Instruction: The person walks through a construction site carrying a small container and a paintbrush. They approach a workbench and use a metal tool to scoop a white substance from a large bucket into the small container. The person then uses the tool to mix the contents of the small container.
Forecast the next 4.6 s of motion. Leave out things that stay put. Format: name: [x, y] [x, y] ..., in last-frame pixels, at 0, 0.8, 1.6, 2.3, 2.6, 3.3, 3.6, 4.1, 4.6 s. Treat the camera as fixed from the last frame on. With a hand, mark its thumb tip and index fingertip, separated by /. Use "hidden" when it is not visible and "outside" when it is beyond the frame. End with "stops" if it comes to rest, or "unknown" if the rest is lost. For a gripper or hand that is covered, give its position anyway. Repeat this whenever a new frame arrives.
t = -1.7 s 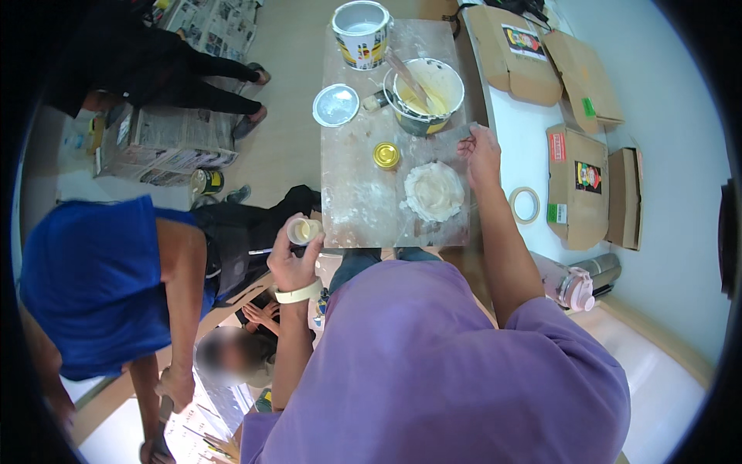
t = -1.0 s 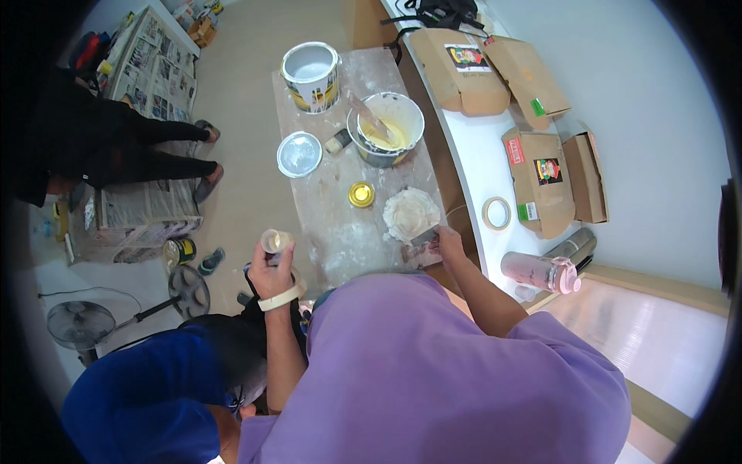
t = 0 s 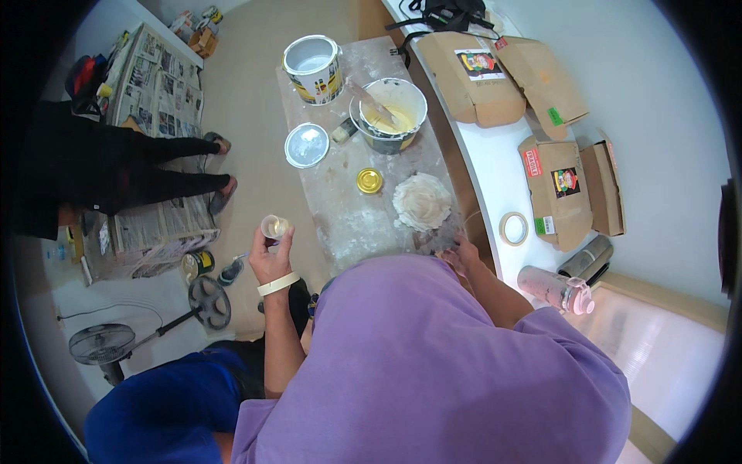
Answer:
small plastic cup: [274, 227] [287, 184] [224, 121] [223, 80] [237, 59] [260, 33] [284, 35] [295, 38] [294, 34]
thin paintbrush: hidden [246, 206] [193, 126] [194, 77] [211, 52] [243, 22] [265, 21] [278, 21] [277, 19]
flat metal mixing blade: [444, 241] [441, 227] [333, 168] [313, 64] [318, 44] [319, 67] [323, 53] [302, 23] [292, 18]
left hand: [290, 230]/[276, 219] [303, 190]/[288, 180] [230, 129]/[225, 112] [226, 87]/[227, 69] [238, 67]/[242, 50] [257, 39]/[266, 27] [278, 42]/[287, 30] [290, 45]/[301, 33] [290, 42]/[301, 28]
right hand: [454, 235]/[449, 237] [454, 223]/[447, 227] [350, 165]/[348, 171] [324, 62]/[327, 69] [324, 41]/[329, 43] [327, 64]/[328, 71] [332, 54]/[328, 59] [309, 22]/[310, 30] [291, 22]/[298, 22]

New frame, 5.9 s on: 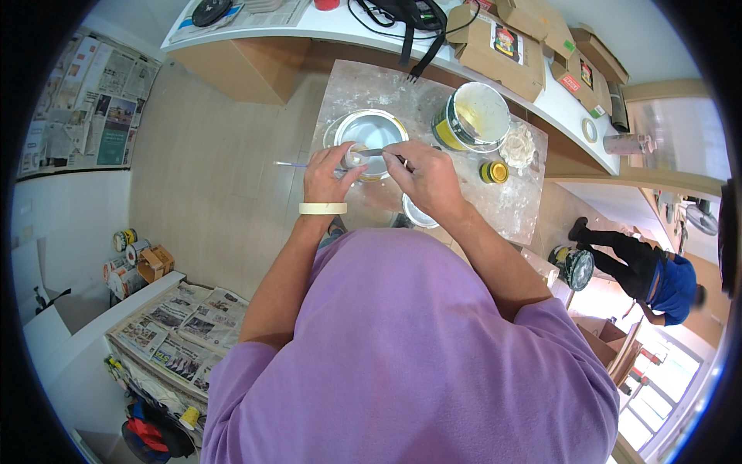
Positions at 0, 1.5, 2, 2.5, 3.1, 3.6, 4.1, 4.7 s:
small plastic cup: [354, 159] [325, 170] [349, 157] [365, 149] [364, 145] [357, 149] [361, 148] [366, 152]
thin paintbrush: [294, 164] [269, 188] [285, 166] [301, 153] stops
flat metal mixing blade: [373, 152] [369, 155] [395, 134] [393, 131] [369, 142] [368, 137] [369, 143] [374, 150]
left hand: [364, 168]/[353, 145] [333, 180]/[321, 159] [352, 171]/[342, 147] [372, 162]/[359, 138] [372, 158]/[361, 133] [367, 159]/[359, 135] stops
right hand: [391, 159]/[390, 153] [377, 144]/[379, 144] [418, 126]/[417, 133] [418, 126]/[416, 131] [383, 146]/[385, 144] [379, 147]/[382, 144] [382, 151]/[384, 146] [383, 153]/[388, 150]

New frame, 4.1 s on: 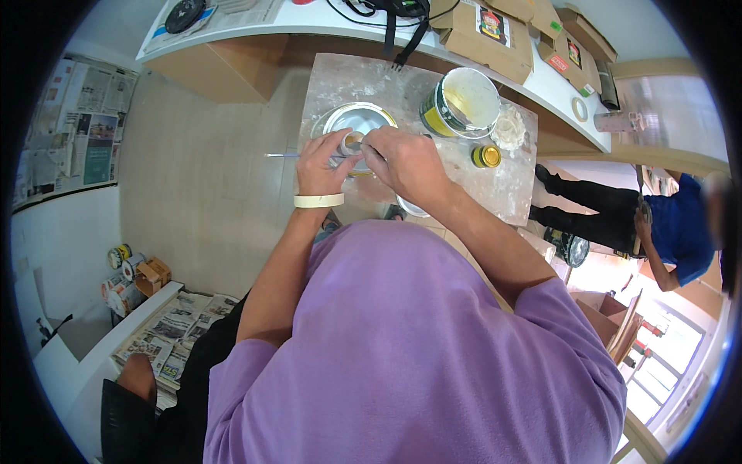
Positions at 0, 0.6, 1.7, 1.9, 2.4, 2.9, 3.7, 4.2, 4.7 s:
small plastic cup: [350, 144] [355, 148] [358, 151] [358, 151] [358, 153] stops
flat metal mixing blade: [358, 139] [365, 147] [367, 151] [369, 146] [366, 153] [364, 154] [368, 149] [366, 157] [365, 157]
left hand: [354, 157]/[348, 129] [355, 161]/[350, 133] [358, 164]/[353, 135] [358, 164]/[353, 135] [360, 165]/[353, 136] [360, 168]/[353, 139] stops
right hand: [373, 146]/[375, 141] [375, 149]/[379, 145] [382, 151]/[386, 146] [381, 150]/[384, 145] [383, 152]/[386, 148] stops

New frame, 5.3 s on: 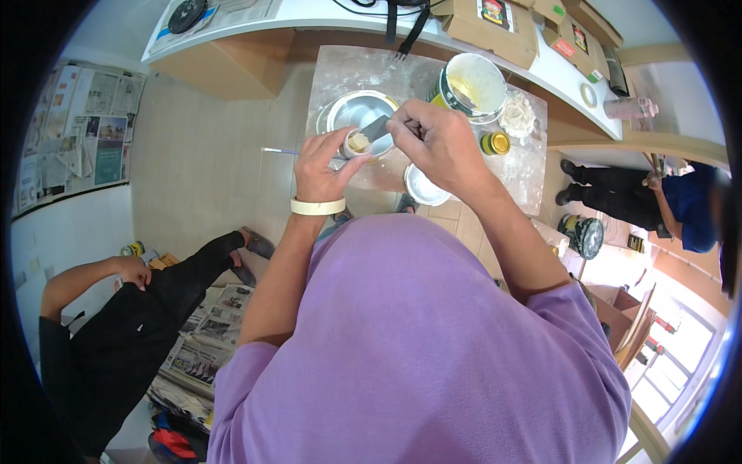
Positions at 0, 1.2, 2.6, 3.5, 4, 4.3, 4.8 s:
flat metal mixing blade: [373, 130] [369, 143] [379, 147] [386, 150] [377, 129] [375, 137] [388, 120]
right hand: [393, 131]/[399, 132] [381, 148]/[389, 141] [392, 150]/[399, 144] [404, 170]/[403, 156] [394, 143]/[398, 135] [397, 136]/[401, 136] [420, 118]/[426, 125]

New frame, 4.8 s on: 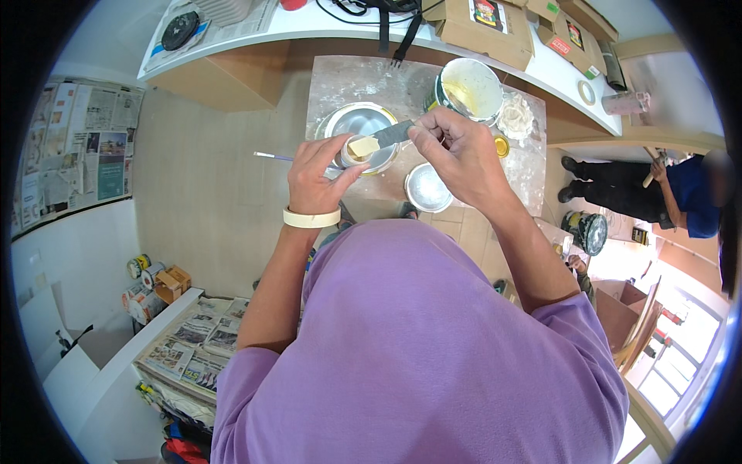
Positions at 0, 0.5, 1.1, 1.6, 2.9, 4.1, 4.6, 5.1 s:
small plastic cup: [355, 152] [358, 154] [357, 163] [361, 165] [361, 157] [309, 139] [363, 139] [390, 154]
thin paintbrush: [278, 158] [280, 160] [286, 162] [289, 162] [285, 161] [254, 144] [309, 135] [323, 143]
flat metal mixing blade: [384, 137] [381, 142] [376, 155] [375, 159] [364, 147] [317, 127] [373, 128] [400, 144]
left hand: [364, 167]/[350, 136] [364, 170]/[352, 137] [363, 178]/[356, 146] [368, 179]/[360, 147] [367, 171]/[353, 141] [321, 155]/[308, 127] [379, 160]/[365, 128] [395, 169]/[386, 138]
right hand: [416, 134]/[422, 140] [406, 144]/[413, 143] [389, 156]/[400, 152] [394, 157]/[400, 153] [380, 151]/[383, 141] [433, 261]/[431, 267] [434, 192]/[431, 192] [423, 159]/[410, 155]

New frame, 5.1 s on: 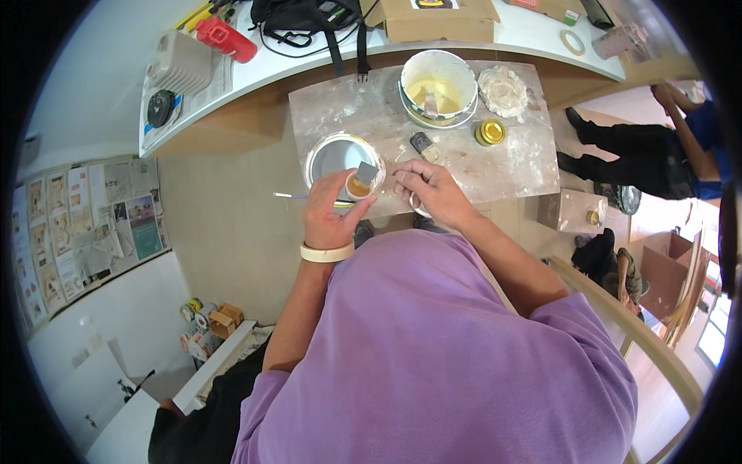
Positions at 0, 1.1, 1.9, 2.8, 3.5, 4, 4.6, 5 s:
small plastic cup: [359, 186] [386, 211] [561, 264] [609, 237] [593, 235] [605, 231] [677, 237] [695, 237]
thin paintbrush: [293, 196] [321, 188] [560, 234] hidden [597, 210] [611, 205] [685, 221] [702, 225]
flat metal mixing blade: [366, 173] [401, 202] [569, 261] hidden [592, 234] [607, 228] [678, 236] [696, 234]
second metal scraper blade: hidden hidden hidden hidden [590, 222] [591, 231] [601, 241] [620, 247]
left hand: [369, 199]/[350, 172] [391, 225]/[390, 194] [553, 274]/[571, 257] [605, 243]/[613, 230] [590, 243]/[593, 228] [603, 239]/[607, 225] [674, 247]/[677, 236] [692, 244]/[695, 235]
right hand: [398, 178]/[387, 176] [433, 250]/[438, 238] [555, 298]/[553, 291] [595, 241]/[592, 243] [591, 220]/[589, 221] [588, 229]/[586, 235] [601, 238]/[595, 239] [623, 248]/[616, 248]

